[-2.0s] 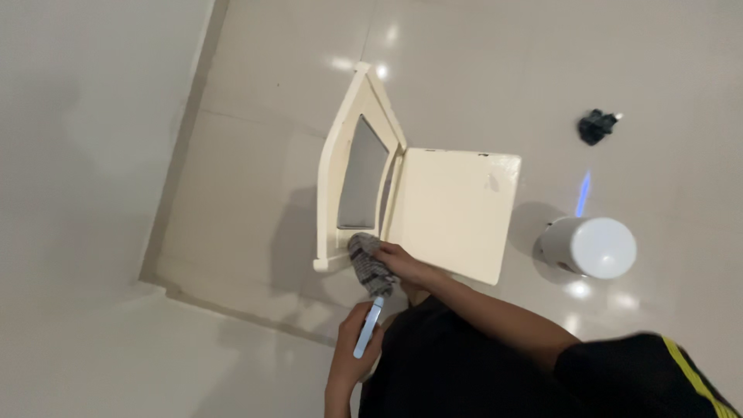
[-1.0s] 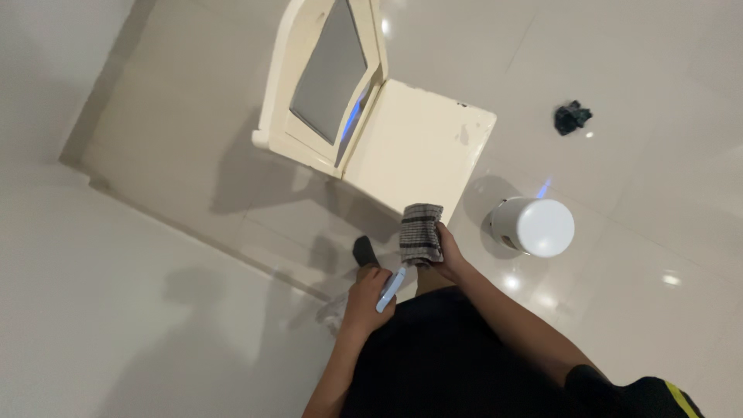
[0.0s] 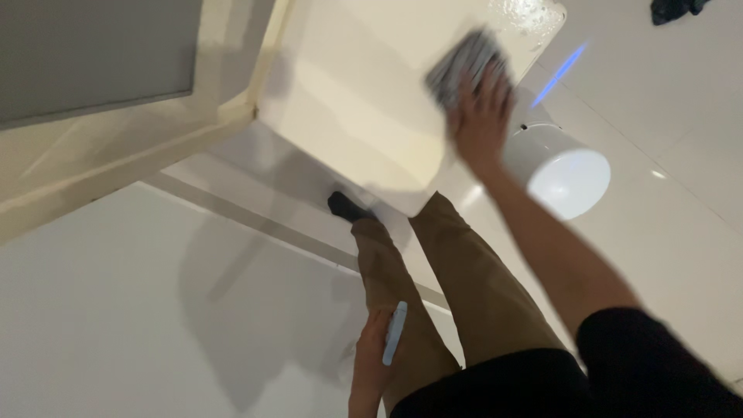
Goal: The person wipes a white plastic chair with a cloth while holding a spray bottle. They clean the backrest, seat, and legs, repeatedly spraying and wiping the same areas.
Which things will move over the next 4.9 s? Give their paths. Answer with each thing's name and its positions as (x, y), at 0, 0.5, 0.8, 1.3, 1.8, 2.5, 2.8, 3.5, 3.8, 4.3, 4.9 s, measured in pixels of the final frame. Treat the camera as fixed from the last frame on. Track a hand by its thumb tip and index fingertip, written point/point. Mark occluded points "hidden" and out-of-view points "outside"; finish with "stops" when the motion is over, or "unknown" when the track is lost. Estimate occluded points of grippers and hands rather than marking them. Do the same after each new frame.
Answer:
grey checked cloth: (467, 67) (432, 140) (493, 73) (432, 116) (329, 62) (447, 236) (459, 289) outside outside hidden hidden
clear spray bottle with light blue trigger: (390, 334) (395, 322) (387, 315) (361, 322) (338, 335) (353, 373) outside outside hidden hidden hidden
left hand: (399, 337)/(398, 308) (415, 319)/(416, 299) (399, 323)/(404, 294) (377, 323)/(376, 296) (354, 329)/(349, 307) (374, 372)/(366, 336) (407, 417)/(402, 374) outside unknown
right hand: (451, 106)/(467, 71) (423, 172)/(429, 147) (472, 108)/(497, 79) (422, 155)/(423, 125) (339, 99)/(311, 90) (448, 227)/(446, 202) (509, 275)/(449, 267) outside outside unknown

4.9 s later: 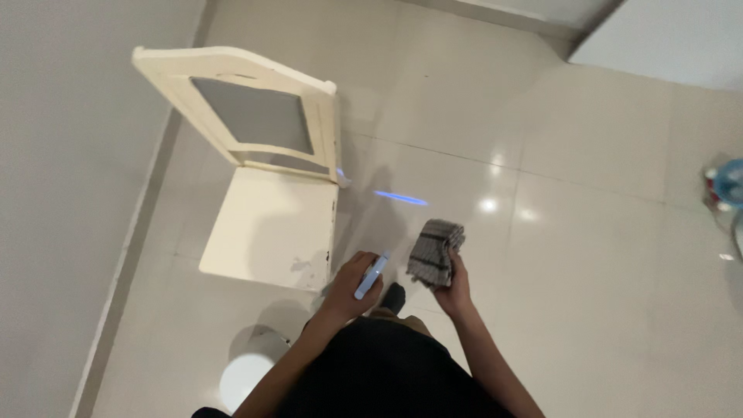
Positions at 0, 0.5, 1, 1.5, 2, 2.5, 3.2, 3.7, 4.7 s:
grey checked cloth: (435, 252) (402, 149) (382, 90) (379, 93) (369, 107) (365, 49) (315, 20) (257, 15) (269, 2)
clear spray bottle with light blue trigger: (365, 280) (361, 195) (359, 133) (354, 109) (342, 94) (349, 118) (345, 121) (347, 118) (376, 59)
left hand: (377, 278)/(378, 258) (372, 192)/(367, 175) (367, 126)/(360, 118) (356, 99)/(348, 96) (343, 82)/(335, 82) (351, 106)/(341, 105) (349, 111)/(335, 103) (348, 107)/(333, 100) (376, 51)/(362, 54)
right hand: (451, 249)/(432, 245) (411, 139)/(396, 142) (386, 76)/(370, 81) (373, 68)/(363, 70) (359, 93)/(349, 100) (363, 39)/(350, 53) (337, 35)/(312, 13) (285, 20)/(251, 7) (288, 17)/(286, 19)

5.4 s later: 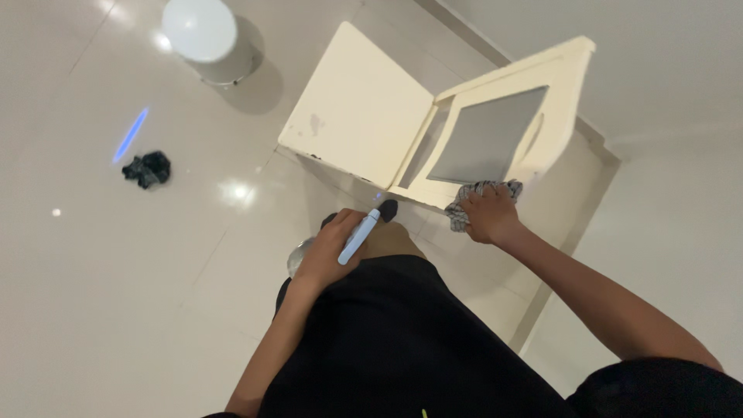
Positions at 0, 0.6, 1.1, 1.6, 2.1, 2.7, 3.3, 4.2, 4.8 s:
grey checked cloth: (478, 199) (441, 210) (451, 235) (487, 124) (487, 201) (546, 115) (470, 231) (502, 189) (469, 210)
clear spray bottle with light blue trigger: (346, 243) (338, 290) (389, 264) (408, 264) (407, 266) (391, 311) (434, 319) (499, 304) (498, 306)
left hand: (364, 242)/(371, 215) (354, 280)/(350, 256) (401, 260)/(395, 236) (420, 254)/(414, 238) (421, 256)/(413, 241) (403, 298)/(396, 285) (444, 306)/(435, 293) (507, 294)/(491, 284) (507, 297)/(491, 285)
right hand: (468, 227)/(467, 206) (436, 229)/(431, 211) (457, 251)/(450, 234) (493, 134)/(483, 121) (503, 220)/(481, 205) (543, 135)/(561, 117) (481, 195)/(452, 207) (506, 150)/(483, 160) (454, 178)/(437, 192)

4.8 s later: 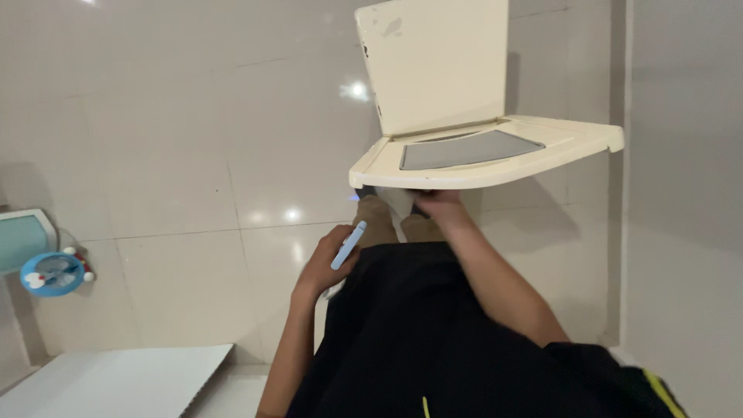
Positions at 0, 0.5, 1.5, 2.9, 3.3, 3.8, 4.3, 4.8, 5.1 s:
grey checked cloth: (425, 194) (577, 218) (457, 183) (501, 159) (424, 153) (450, 184) (397, 161) (396, 174) (391, 160)
clear spray bottle with light blue trigger: (346, 250) (362, 238) (313, 241) (321, 237) (369, 253) (382, 252) (386, 260) (383, 267) (380, 274)
left hand: (359, 251)/(360, 232) (381, 239)/(388, 219) (332, 243)/(339, 226) (341, 235)/(343, 220) (385, 242)/(381, 233) (395, 236)/(388, 225) (399, 244)/(394, 236) (393, 251)/(387, 245) (388, 257)/(382, 249)
right hand: (441, 158)/(418, 155) (594, 212)/(578, 198) (446, 207)/(452, 175) (483, 149)/(490, 141) (405, 150)/(409, 144) (447, 183)/(420, 169) (387, 155)/(387, 154) (387, 165)/(386, 163) (379, 151)/(381, 147)

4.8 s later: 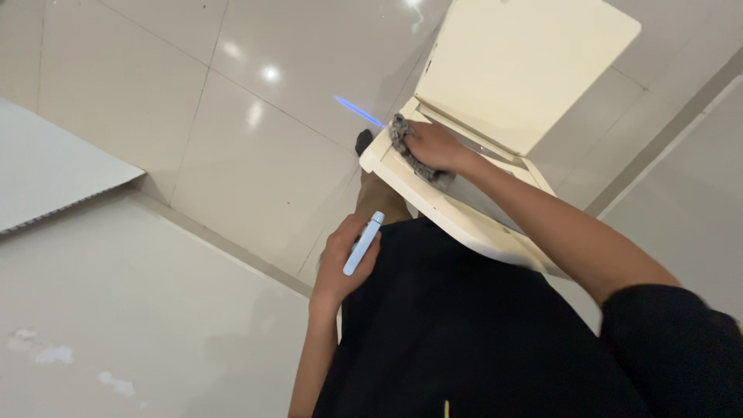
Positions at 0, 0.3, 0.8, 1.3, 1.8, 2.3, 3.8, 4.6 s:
grey checked cloth: (411, 151) (410, 129) (418, 175) (535, 236) (446, 113) (549, 196) (606, 203) (547, 126)
clear spray bottle with light blue trigger: (360, 245) (354, 251) (372, 223) (374, 221) (350, 246) (346, 254) (407, 237) (518, 264)
left hand: (378, 235)/(374, 226) (370, 239)/(367, 228) (391, 215)/(391, 203) (390, 225)/(400, 202) (369, 248)/(374, 225) (367, 254)/(379, 232) (429, 241)/(444, 223) (533, 250)/(532, 231)
right hand: (409, 138)/(407, 134) (404, 114)/(407, 109) (414, 156)/(407, 143) (529, 253)/(522, 208) (418, 124)/(428, 85) (547, 191)/(556, 181) (631, 208)/(613, 189) (549, 122)/(544, 127)

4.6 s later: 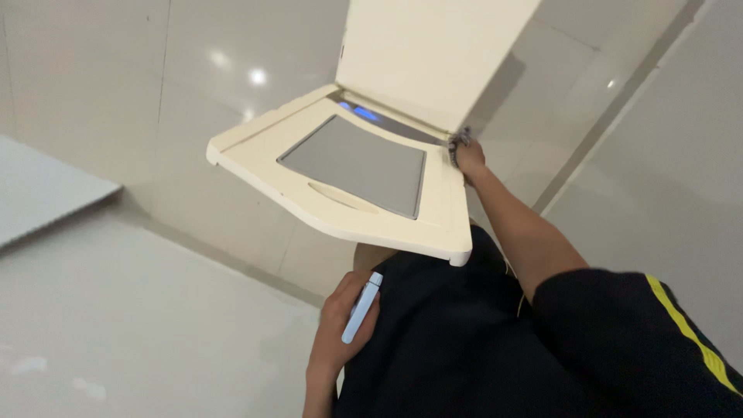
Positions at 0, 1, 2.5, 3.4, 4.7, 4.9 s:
grey checked cloth: (460, 144) (430, 196) (424, 287) (418, 295) (299, 232) (292, 212)
clear spray bottle with light blue trigger: (359, 309) (355, 292) (239, 318) (303, 317) (164, 285) (139, 275)
left hand: (375, 294)/(376, 274) (370, 283)/(372, 263) (259, 322)/(266, 302) (327, 328)/(331, 311) (185, 300)/(192, 285) (157, 289)/(168, 276)
right hand: (459, 140)/(459, 144) (435, 197)/(433, 199) (416, 284)/(394, 266) (424, 295)/(424, 284) (332, 241)/(317, 211) (327, 206)/(316, 184)

